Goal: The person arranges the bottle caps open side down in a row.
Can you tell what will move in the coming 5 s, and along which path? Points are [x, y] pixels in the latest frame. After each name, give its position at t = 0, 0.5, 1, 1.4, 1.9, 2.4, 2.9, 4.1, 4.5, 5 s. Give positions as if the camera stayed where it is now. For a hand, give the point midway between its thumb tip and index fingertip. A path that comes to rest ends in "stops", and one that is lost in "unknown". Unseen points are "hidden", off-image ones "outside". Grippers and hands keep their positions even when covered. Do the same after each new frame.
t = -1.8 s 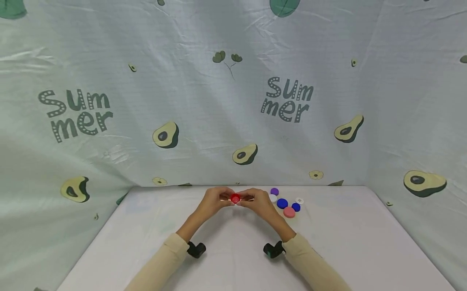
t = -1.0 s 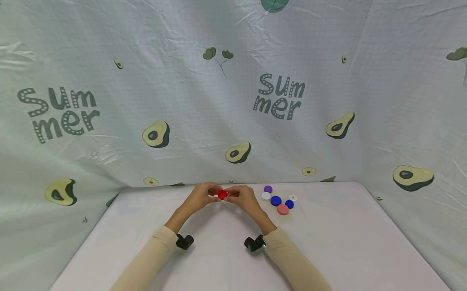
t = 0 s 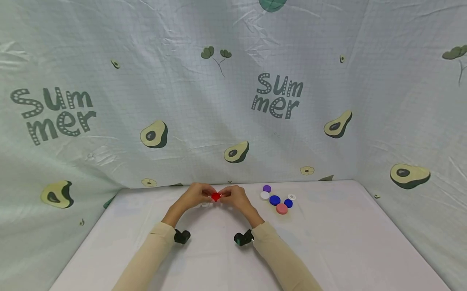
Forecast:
pink bottle cap: [282, 209] [282, 209] [282, 209] [282, 209] [282, 209] [282, 209] [283, 209] [280, 207] [277, 208] [271, 204]
left hand: [212, 198] [211, 202] [210, 206] [210, 205] [222, 200] [260, 208] [273, 209] [274, 210] [271, 210] [264, 204]
right hand: [217, 198] [215, 201] [214, 204] [216, 204] [250, 202] [284, 206] [287, 211] [280, 211] [277, 211] [270, 206]

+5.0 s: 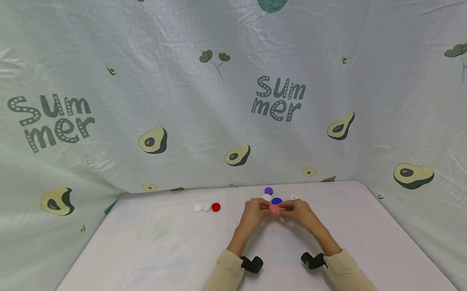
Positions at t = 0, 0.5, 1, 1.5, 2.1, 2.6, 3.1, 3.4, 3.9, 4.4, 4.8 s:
pink bottle cap: [275, 209] [270, 203] [263, 201] [254, 201] [238, 201] [230, 202] [228, 203] stops
left hand: [268, 209] [265, 205] [257, 202] [248, 201] [234, 201] [225, 203] [224, 204] stops
right hand: [274, 211] [270, 205] [263, 202] [255, 201] [238, 200] [229, 202] stops

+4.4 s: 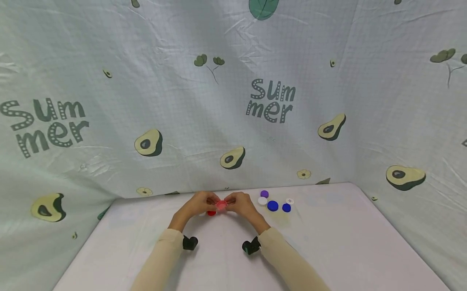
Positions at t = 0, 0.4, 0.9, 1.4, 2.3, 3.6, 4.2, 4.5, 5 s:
left hand: [215, 206] [217, 208] [216, 208] [228, 203] [262, 208] [267, 207] [265, 202] [264, 203] [260, 207]
right hand: [221, 205] [222, 207] [224, 206] [253, 199] [272, 203] [271, 206] [268, 203] [267, 204] [264, 207]

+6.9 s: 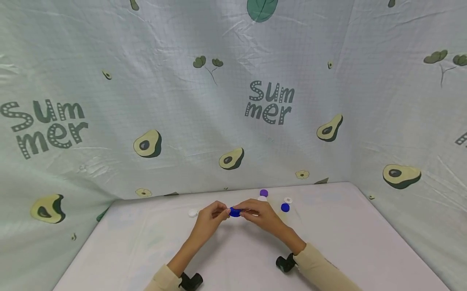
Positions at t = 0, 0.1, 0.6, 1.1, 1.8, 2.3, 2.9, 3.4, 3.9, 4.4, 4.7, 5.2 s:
large blue bottle cap: [235, 212] [233, 212] [212, 217] [198, 218] [190, 220] stops
left hand: [227, 211] [226, 212] [207, 220] [192, 221] [184, 221] [185, 224] [183, 225] [183, 224] [185, 220] [225, 221] [241, 220] [266, 217]
right hand: [234, 212] [233, 211] [211, 217] [197, 219] [190, 221] [192, 223] [191, 223] [192, 222] [231, 216] [278, 213] [291, 208] [296, 205]

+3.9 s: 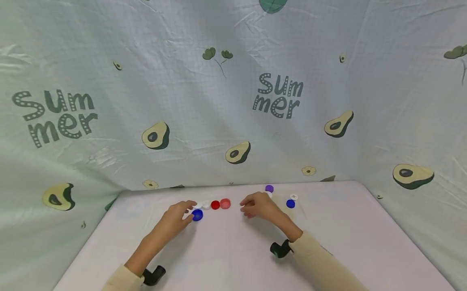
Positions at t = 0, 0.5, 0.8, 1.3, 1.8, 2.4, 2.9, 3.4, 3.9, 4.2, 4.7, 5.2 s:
small blue bottle cap: [290, 204] [290, 204] [290, 204] [290, 204] [290, 204] [292, 202] [293, 201] [294, 201] [294, 199] [292, 201] [288, 202] [279, 199]
left hand: [192, 212] [231, 213] [248, 214] [272, 210] [285, 203] [287, 203] [288, 203] [289, 202] [290, 200] [287, 201] [283, 203] [275, 200]
right hand: [238, 209] [284, 207] [296, 203] [302, 200] [300, 201] [296, 202] [293, 203] [293, 202] [293, 199] [291, 201] [287, 202] [278, 201]

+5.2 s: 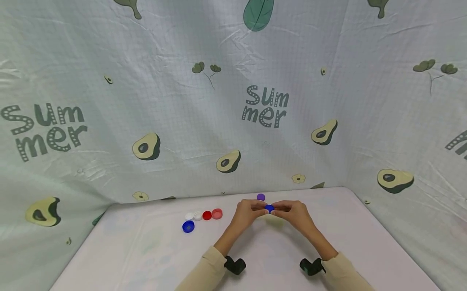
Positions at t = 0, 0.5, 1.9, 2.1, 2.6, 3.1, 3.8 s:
small blue bottle cap: [269, 208] [260, 210] [223, 208] [219, 209] [210, 213] [201, 211] [199, 217]
left hand: [265, 208] [256, 211] [219, 210] [214, 209] [205, 214] [195, 213] [194, 218]
right hand: [268, 210] [258, 211] [221, 209] [217, 210] [208, 213] [200, 212] [198, 217]

